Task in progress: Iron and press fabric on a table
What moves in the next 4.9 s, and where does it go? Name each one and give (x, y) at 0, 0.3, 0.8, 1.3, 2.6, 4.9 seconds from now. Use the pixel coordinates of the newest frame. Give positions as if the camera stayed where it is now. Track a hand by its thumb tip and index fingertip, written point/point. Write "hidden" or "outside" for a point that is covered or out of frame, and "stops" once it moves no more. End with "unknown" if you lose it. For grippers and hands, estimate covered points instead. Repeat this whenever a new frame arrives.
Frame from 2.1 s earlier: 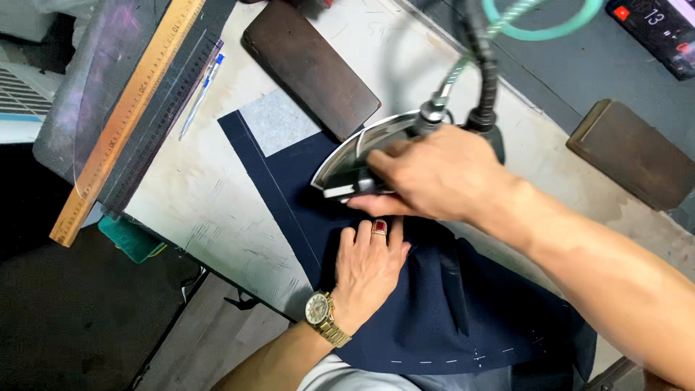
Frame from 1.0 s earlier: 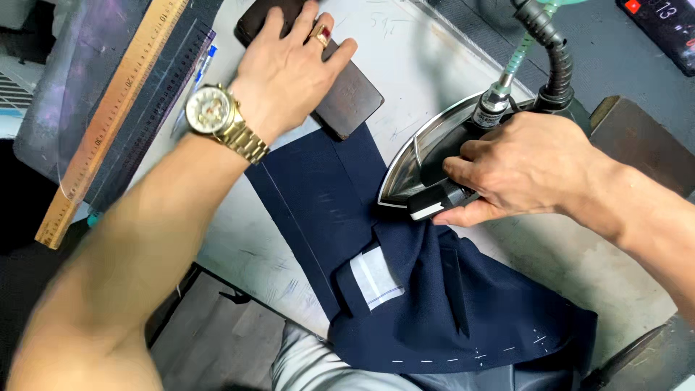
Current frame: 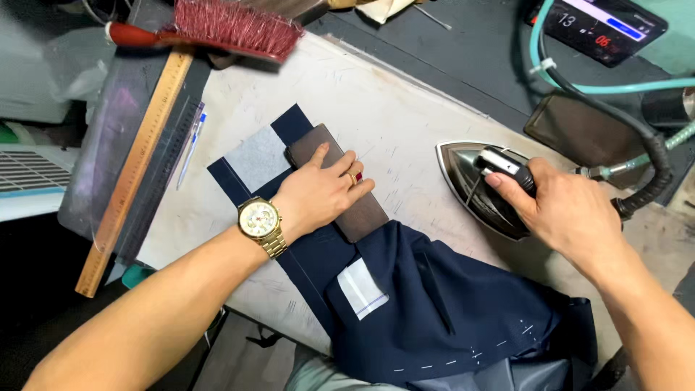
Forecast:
steam iron: (508, 190) (536, 216) (526, 206) (522, 216) outside outside
dark brown pressing block: (338, 182) (341, 183) (341, 167) (383, 71) stops
unfinished navy jacket: (418, 282) (418, 282) (418, 282) (418, 282) (418, 282) outside
left hand: (344, 191)/(366, 180) (347, 187)/(371, 179) (333, 182)/(374, 164) (344, 111)/(357, 97) (284, 266)/(248, 252) outside
right hand: (495, 178)/(543, 196) (534, 185)/(567, 214) (535, 192)/(568, 218) (538, 208)/(566, 235) outside unknown

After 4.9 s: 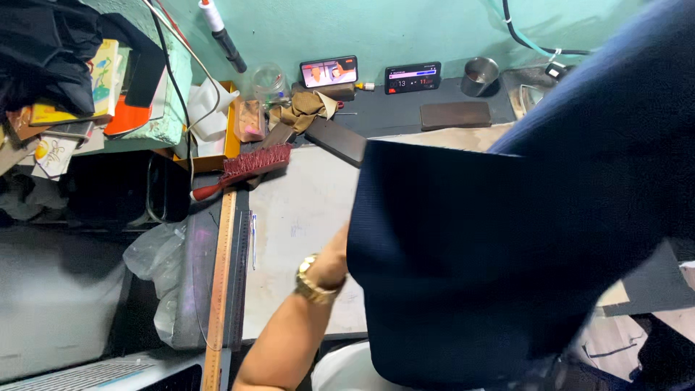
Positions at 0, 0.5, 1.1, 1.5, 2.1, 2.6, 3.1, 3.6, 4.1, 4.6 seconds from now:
unfinished navy jacket: (500, 250) (424, 208) (421, 192) (385, 227) (365, 233) (367, 229) (376, 234) (394, 234) stops
left hand: (361, 253)/(382, 189) (228, 173)/(233, 178) (289, 121)/(265, 105) (367, 247)/(366, 227) (274, 234)/(267, 243) (305, 227)/(295, 212) (315, 218)/(303, 215) (322, 243)/(310, 254) (344, 202)/(335, 173) (350, 174)/(350, 162)

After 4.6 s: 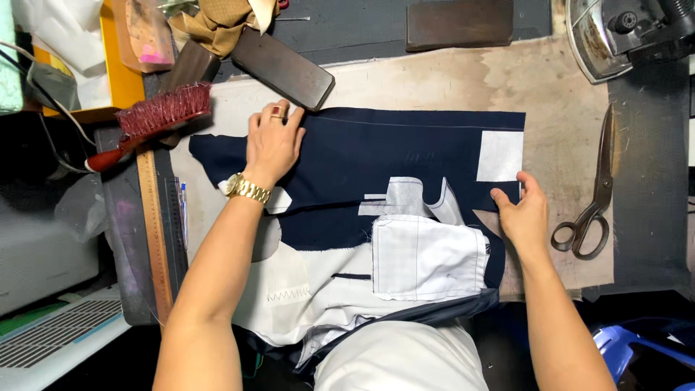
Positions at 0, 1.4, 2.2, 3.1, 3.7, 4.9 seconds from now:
unfinished navy jacket: (358, 217) (356, 208) (355, 203) (372, 213) (362, 196) (370, 206)
left hand: (303, 128)/(301, 110) (260, 106)/(253, 108) (231, 304)/(215, 319) (229, 292)/(187, 289) (311, 87)/(301, 75) (366, 341)/(396, 302)
right hand: (494, 192)/(519, 176) (509, 135)/(525, 114) (491, 216)/(505, 204) (498, 217)/(511, 204) (437, 168)/(447, 154) (494, 199)/(505, 181)

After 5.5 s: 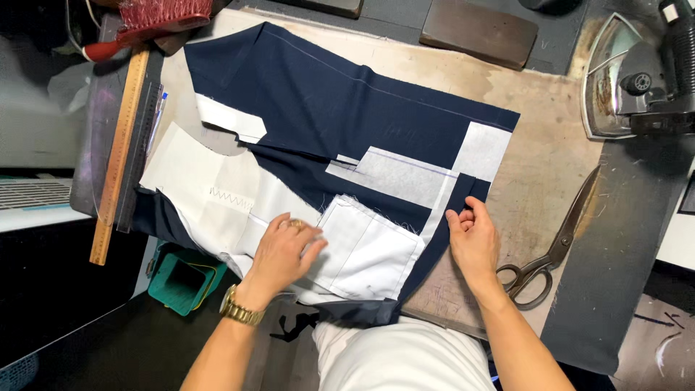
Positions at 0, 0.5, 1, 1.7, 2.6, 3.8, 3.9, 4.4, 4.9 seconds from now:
unfinished navy jacket: (326, 179) (332, 168) (326, 153) (328, 164) (331, 152) (322, 169) (320, 171) (320, 166) (309, 157)
left hand: (325, 243)/(320, 234) (315, 91)/(316, 74) (356, 132)/(361, 118) (398, 207)/(403, 177) (385, 192)/(386, 169) (334, 192)/(335, 173) (349, 194)/(349, 175) (324, 129)/(326, 118) (309, 168)/(301, 149)
right hand: (450, 214)/(465, 202) (476, 191)/(497, 177) (438, 235)/(451, 241) (421, 249)/(443, 242) (428, 220)/(421, 215) (430, 225)/(440, 214) (381, 212)/(382, 200) (347, 208)/(353, 193) (313, 116)/(314, 95)

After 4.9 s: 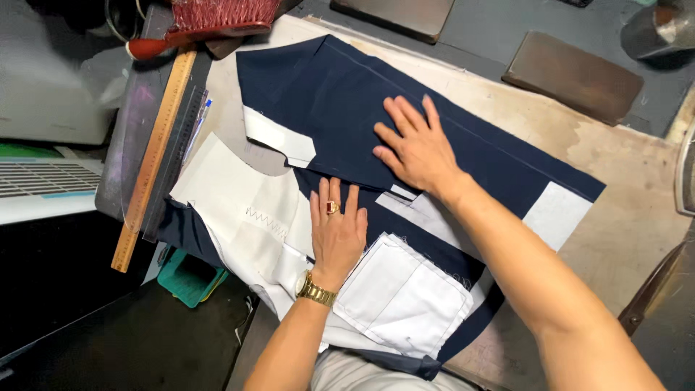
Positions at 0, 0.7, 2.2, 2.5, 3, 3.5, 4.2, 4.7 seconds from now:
unfinished navy jacket: (364, 195) (378, 201) (384, 209) (392, 208) (384, 203) (394, 202) (408, 191) (398, 193)
left hand: (362, 207)/(355, 184) (387, 229)/(395, 220) (372, 317)/(373, 325) (389, 336)/(390, 324) (418, 134)/(435, 119) (445, 143)/(467, 133) (445, 235)/(465, 220) (440, 239)/(461, 223)
right hand: (373, 150)/(376, 126) (501, 284)/(511, 278) (433, 271)/(445, 257) (436, 279)/(447, 268) (445, 260)/(456, 252) (459, 266)/(468, 258) (526, 231)/(543, 222) (502, 277)/(530, 270)

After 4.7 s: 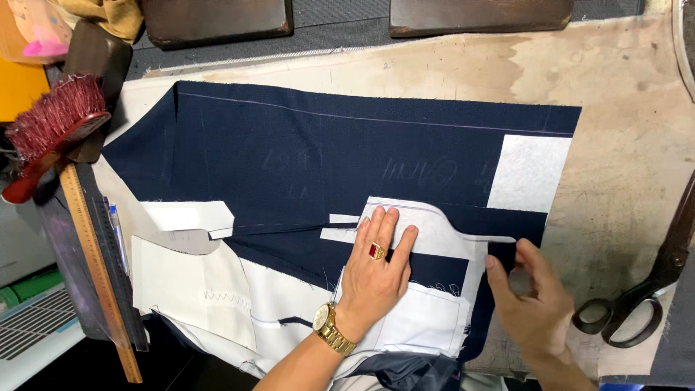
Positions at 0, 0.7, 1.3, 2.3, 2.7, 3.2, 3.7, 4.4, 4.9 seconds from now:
unfinished navy jacket: (326, 230) (324, 227) (338, 222) (325, 235) (320, 234) (320, 231) (323, 237) (311, 237) (307, 235)
left hand: (403, 252)/(414, 229) (406, 143)/(439, 128) (427, 254)/(459, 242) outside (397, 270)/(414, 248) (401, 259)/(419, 235) (390, 264)/(402, 240) (332, 201)/(334, 176) (325, 244)/(328, 235)
right hand: (492, 263)/(523, 243) (496, 247)/(520, 233) (561, 216)/(582, 204) (526, 235)/(549, 220) (522, 236)/(546, 219) (521, 237)/(546, 219) (408, 261)/(396, 246) (348, 260)/(343, 251) (347, 260)/(340, 253)

